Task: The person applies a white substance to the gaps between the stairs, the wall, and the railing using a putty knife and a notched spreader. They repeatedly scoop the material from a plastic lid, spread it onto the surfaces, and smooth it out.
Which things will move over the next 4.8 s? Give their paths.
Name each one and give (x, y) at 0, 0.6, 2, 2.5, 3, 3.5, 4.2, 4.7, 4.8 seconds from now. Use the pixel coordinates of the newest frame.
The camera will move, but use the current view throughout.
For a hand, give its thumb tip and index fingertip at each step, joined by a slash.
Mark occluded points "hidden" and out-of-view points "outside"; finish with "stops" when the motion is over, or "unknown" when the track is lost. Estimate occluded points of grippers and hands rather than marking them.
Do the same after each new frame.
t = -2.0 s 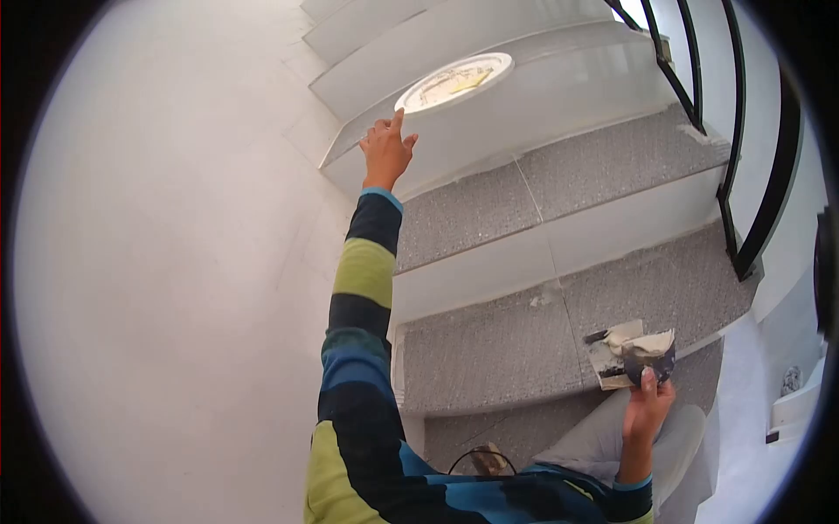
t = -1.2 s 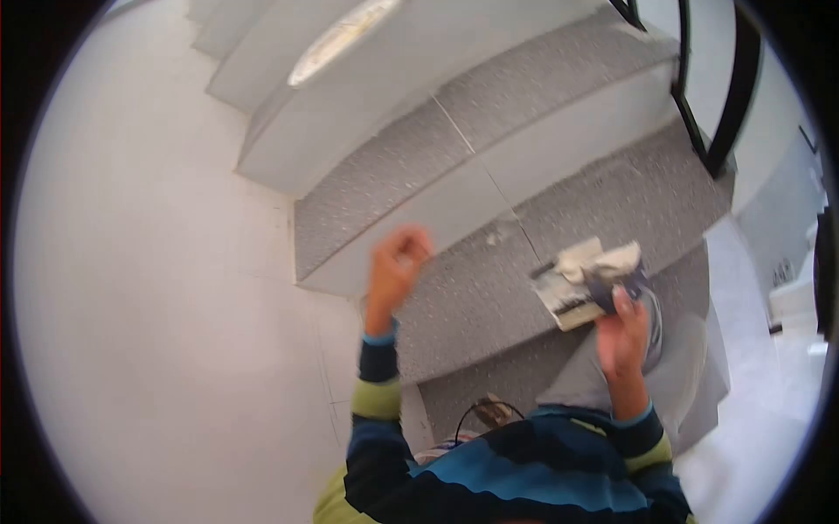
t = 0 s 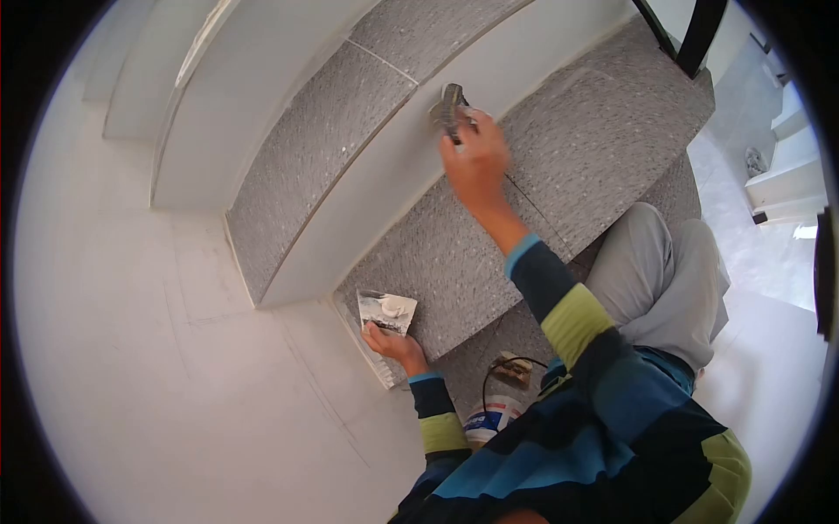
dark putty knife: (452, 111) (460, 134) (450, 162) (471, 146) (430, 101) (532, 184) (496, 149) (483, 147) (471, 152)
right hand: (452, 142)/(460, 118) (458, 157)/(466, 139) (447, 172)/(457, 172) (471, 137)/(472, 140) (438, 93)/(437, 89) (555, 184)/(531, 171) (516, 134)/(494, 146) (503, 142)/(488, 136) (490, 147)/(474, 141)

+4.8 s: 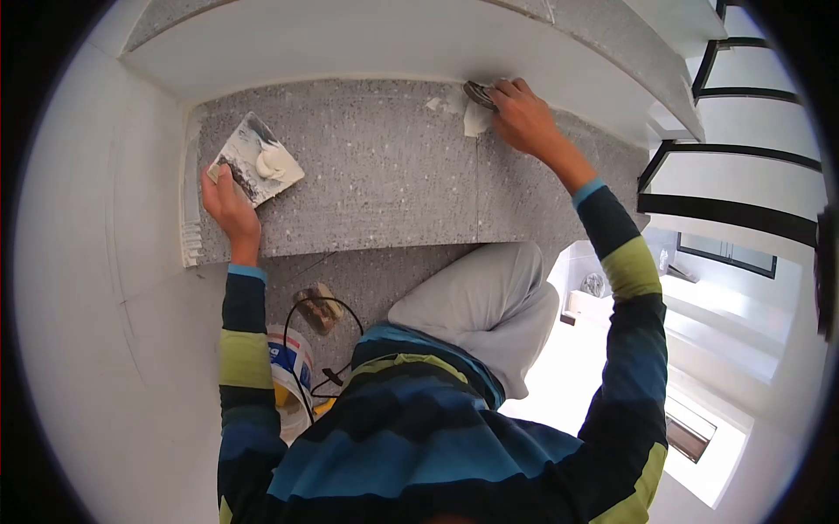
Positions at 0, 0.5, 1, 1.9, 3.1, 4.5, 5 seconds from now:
wide metal scraper loaded with white putty: (256, 161) (254, 159) (254, 158) (256, 158) (282, 159) stops
dark putty knife: (481, 96) (492, 222) (493, 222) (510, 163) (502, 236) (469, 222) (523, 186)
left hand: (223, 163)/(231, 156) (221, 166)/(227, 158) (221, 162)/(225, 156) (223, 162)/(230, 159) (249, 155)/(253, 145) (246, 154)/(256, 145) (250, 155)/(260, 148)
right hand: (501, 109)/(494, 92) (516, 236)/(495, 220) (513, 229)/(492, 217) (529, 173)/(512, 160) (521, 240)/(503, 231) (491, 233)/(483, 215) (544, 204)/(537, 178)

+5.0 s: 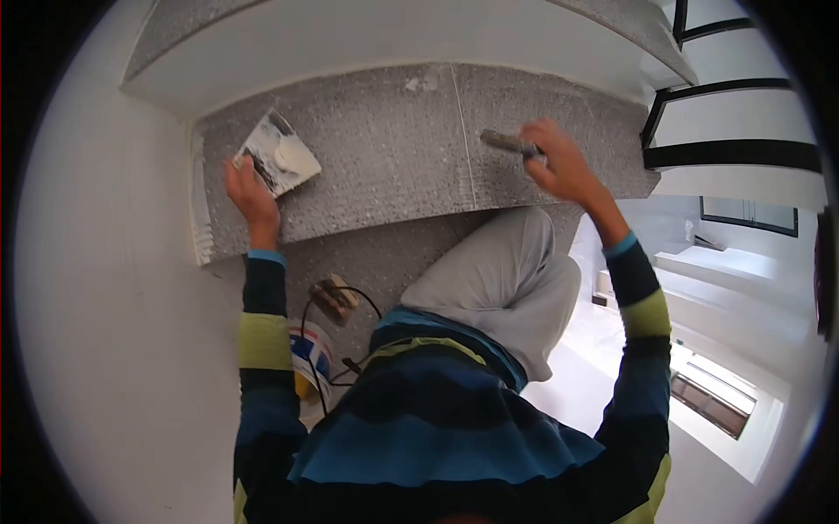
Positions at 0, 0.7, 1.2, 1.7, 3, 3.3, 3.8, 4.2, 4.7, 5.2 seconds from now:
wide metal scraper loaded with white putty: (277, 153) (278, 154) (277, 154) (290, 161) (425, 199) (381, 172) (284, 146) stops
dark putty knife: (509, 143) (483, 92) (452, 116) (480, 247) (503, 189) (504, 173) hidden hidden hidden hidden
left hand: (247, 153)/(255, 147) (246, 156)/(253, 150) (246, 154)/(254, 147) (255, 158)/(262, 152) (407, 182)/(423, 176) (359, 165)/(379, 156) (251, 148)/(257, 145) stops
right hand: (533, 158)/(521, 133) (507, 97)/(489, 83) (471, 121)/(465, 106) (505, 270)/(490, 251) (530, 221)/(533, 188) (529, 196)/(520, 172) unknown

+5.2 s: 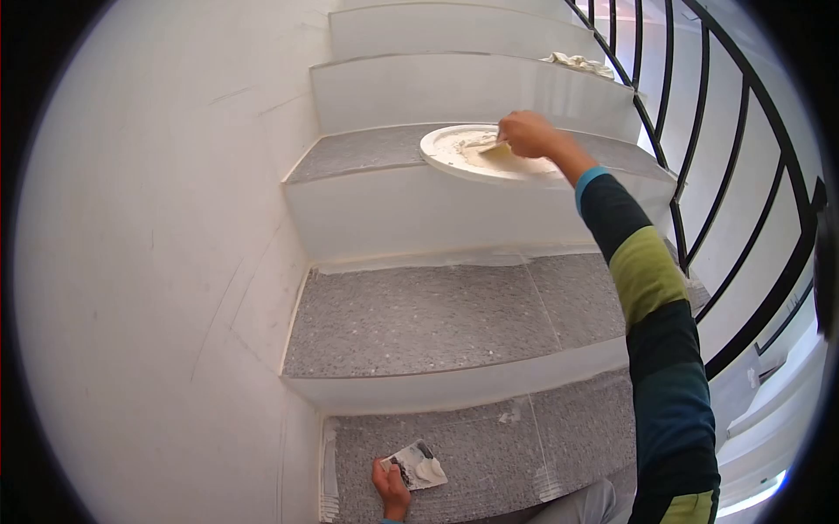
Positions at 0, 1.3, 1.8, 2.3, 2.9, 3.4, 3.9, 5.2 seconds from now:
wide metal scraper loaded with white putty: (416, 466) (416, 468) (416, 465) (433, 462) (588, 488) (630, 474) (606, 429) (647, 451)
yellow plastic spreader: (497, 151) (473, 148) (494, 141) (653, 301) (635, 488) (677, 480) (700, 410) (685, 461)
left hand: (394, 462)/(394, 461) (394, 464)/(395, 463) (391, 463)/(394, 461) (411, 457)/(415, 449) (586, 475)/(597, 469) (628, 457)/(631, 454) (599, 416)/(602, 414) (643, 443)/(647, 440)
right hand: (514, 134)/(502, 133) (499, 139)/(481, 138) (511, 124)/(496, 125) (657, 312)/(649, 297) (637, 501)/(636, 489) (676, 487)/(680, 475) (703, 418)/(701, 412) (688, 463)/(691, 451)

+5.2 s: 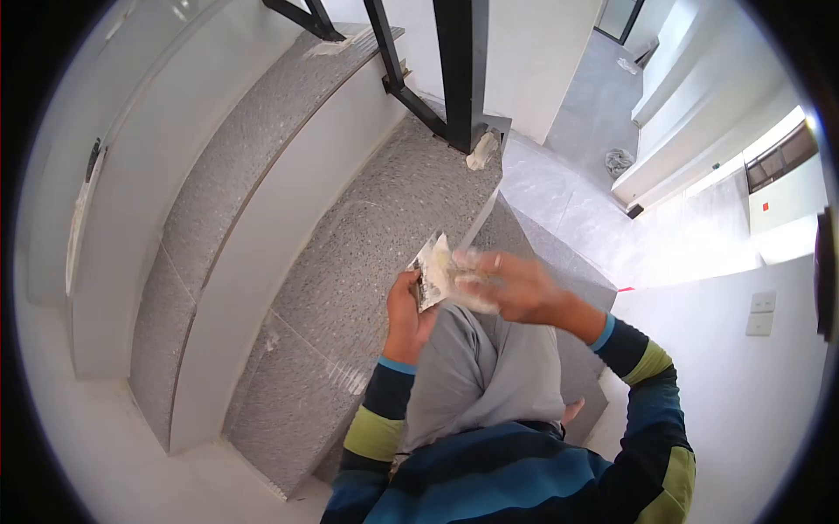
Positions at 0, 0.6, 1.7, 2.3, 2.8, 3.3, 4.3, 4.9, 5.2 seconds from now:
wide metal scraper loaded with white putty: (431, 270) (446, 284) (413, 250) (374, 249) (373, 250) (413, 259) (372, 256) (378, 251) (333, 272)
yellow plastic spreader: (469, 279) (495, 290) (502, 243) (493, 145) (489, 145) (474, 231) (493, 144) (509, 170) (514, 127)
left hand: (411, 269)/(421, 255) (431, 312)/(419, 286) (392, 243)/(398, 234) (350, 249)/(353, 245) (350, 251)/(353, 245) (391, 251)/(398, 246) (349, 253)/(354, 252) (362, 248)/(372, 239) (310, 272)/(313, 262)
right hand: (494, 268)/(467, 262) (507, 300)/(493, 280) (522, 238)/(503, 237) (508, 151)/(500, 146) (508, 149)/(501, 145) (494, 230)/(469, 219) (508, 151)/(497, 144) (521, 179)/(506, 164) (521, 127)/(516, 127)

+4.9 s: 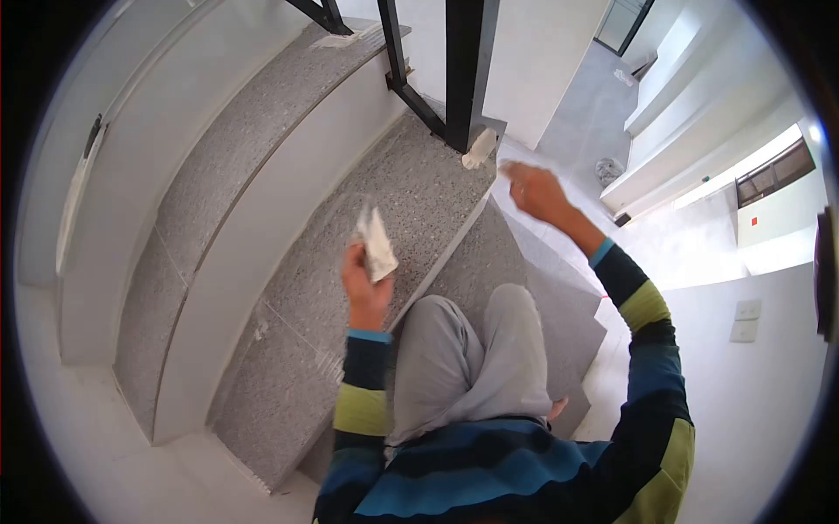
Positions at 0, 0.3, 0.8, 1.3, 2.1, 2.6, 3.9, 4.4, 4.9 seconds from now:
wide metal scraper loaded with white putty: (374, 242) (326, 262) (329, 259) (328, 258) (368, 275) (356, 266) (320, 274) (321, 274) (327, 273)
yellow plastic spreader: (505, 170) (511, 130) (491, 137) (486, 143) (368, 276) (388, 286) (435, 153) (418, 158) (468, 161)
left hand: (358, 239)/(369, 229) (304, 261)/(308, 251) (305, 260)/(308, 250) (305, 259)/(308, 249) (344, 279)/(355, 268) (330, 262)/(339, 260) (300, 275)/(302, 269) (299, 273)/(302, 269) (303, 273)/(309, 267)
right hand: (516, 180)/(502, 165) (517, 131)/(512, 130) (503, 134)/(498, 130) (497, 144)/(487, 140) (379, 275)/(366, 265) (419, 274)/(394, 282) (441, 166)/(445, 166) (429, 156)/(430, 156) (478, 170)/(478, 167)

